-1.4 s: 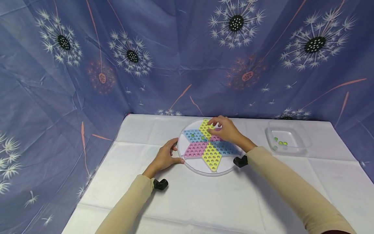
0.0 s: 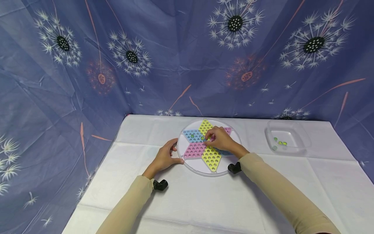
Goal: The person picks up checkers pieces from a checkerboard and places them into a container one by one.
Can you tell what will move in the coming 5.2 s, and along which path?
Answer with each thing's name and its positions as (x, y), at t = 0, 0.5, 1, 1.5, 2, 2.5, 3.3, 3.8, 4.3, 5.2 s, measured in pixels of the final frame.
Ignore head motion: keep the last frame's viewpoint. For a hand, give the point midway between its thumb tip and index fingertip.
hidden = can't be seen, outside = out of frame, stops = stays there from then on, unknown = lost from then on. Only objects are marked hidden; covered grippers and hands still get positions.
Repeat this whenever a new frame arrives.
blue glass marble: (205, 141) (205, 141) (205, 141) (205, 140) (205, 133) (206, 130) (219, 128) (239, 125) (261, 124) (274, 125)
right hand: (208, 143) (208, 142) (208, 143) (208, 142) (208, 134) (209, 132) (223, 128) (244, 126) (265, 125) (277, 124)

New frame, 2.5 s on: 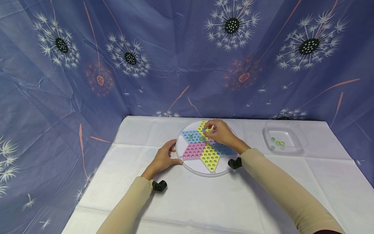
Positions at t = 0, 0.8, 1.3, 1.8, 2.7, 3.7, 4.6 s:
blue glass marble: (204, 131) (217, 128) (237, 126) (259, 124) (271, 125) (275, 132) hidden
right hand: (207, 132) (221, 129) (241, 126) (263, 125) (274, 125) (278, 133) (277, 131)

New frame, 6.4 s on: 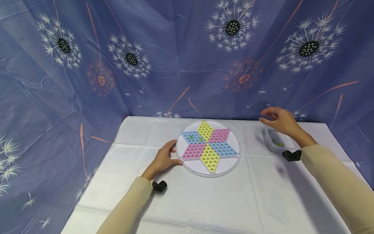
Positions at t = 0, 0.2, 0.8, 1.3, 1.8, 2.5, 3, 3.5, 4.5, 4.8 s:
yellow-green glass marble: (201, 139) (201, 139) (201, 139) (201, 139) (201, 139) (201, 139) (201, 139) (201, 139) (201, 134) (200, 131)
right hand: (264, 117) (261, 117) (244, 119) (226, 123) (213, 127) (202, 138) (203, 140) (204, 141) (203, 136) (203, 132)

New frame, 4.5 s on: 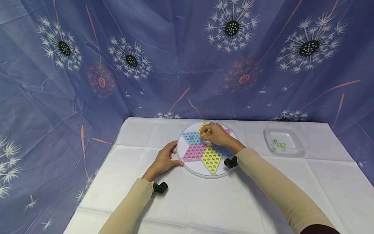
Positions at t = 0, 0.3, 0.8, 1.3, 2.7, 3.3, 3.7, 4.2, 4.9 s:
yellow-green glass marble: (201, 135) (200, 132) (201, 129) (206, 130) (259, 126) (271, 129) (272, 129) (273, 133) hidden
right hand: (204, 137) (203, 133) (204, 132) (209, 132) (263, 128) (274, 129) stops

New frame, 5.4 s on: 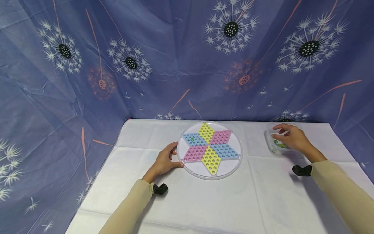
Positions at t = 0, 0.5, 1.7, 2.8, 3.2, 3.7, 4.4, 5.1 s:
right hand: (276, 132) (275, 131) (266, 124) (229, 123) (217, 126) (202, 131) (193, 140) (194, 141)

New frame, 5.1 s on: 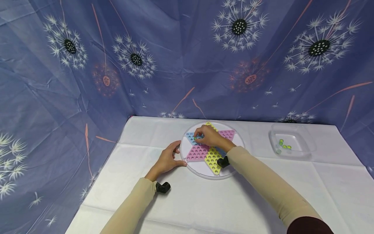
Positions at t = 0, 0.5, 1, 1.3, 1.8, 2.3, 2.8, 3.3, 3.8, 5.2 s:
green glass marble: (195, 138) (194, 136) (195, 134) (198, 132) (210, 128) (233, 126) (258, 126) (277, 129) (279, 131) hidden
right hand: (198, 140) (197, 138) (197, 134) (201, 133) (213, 129) (236, 127) (261, 128) (280, 129) (283, 131) (283, 134)

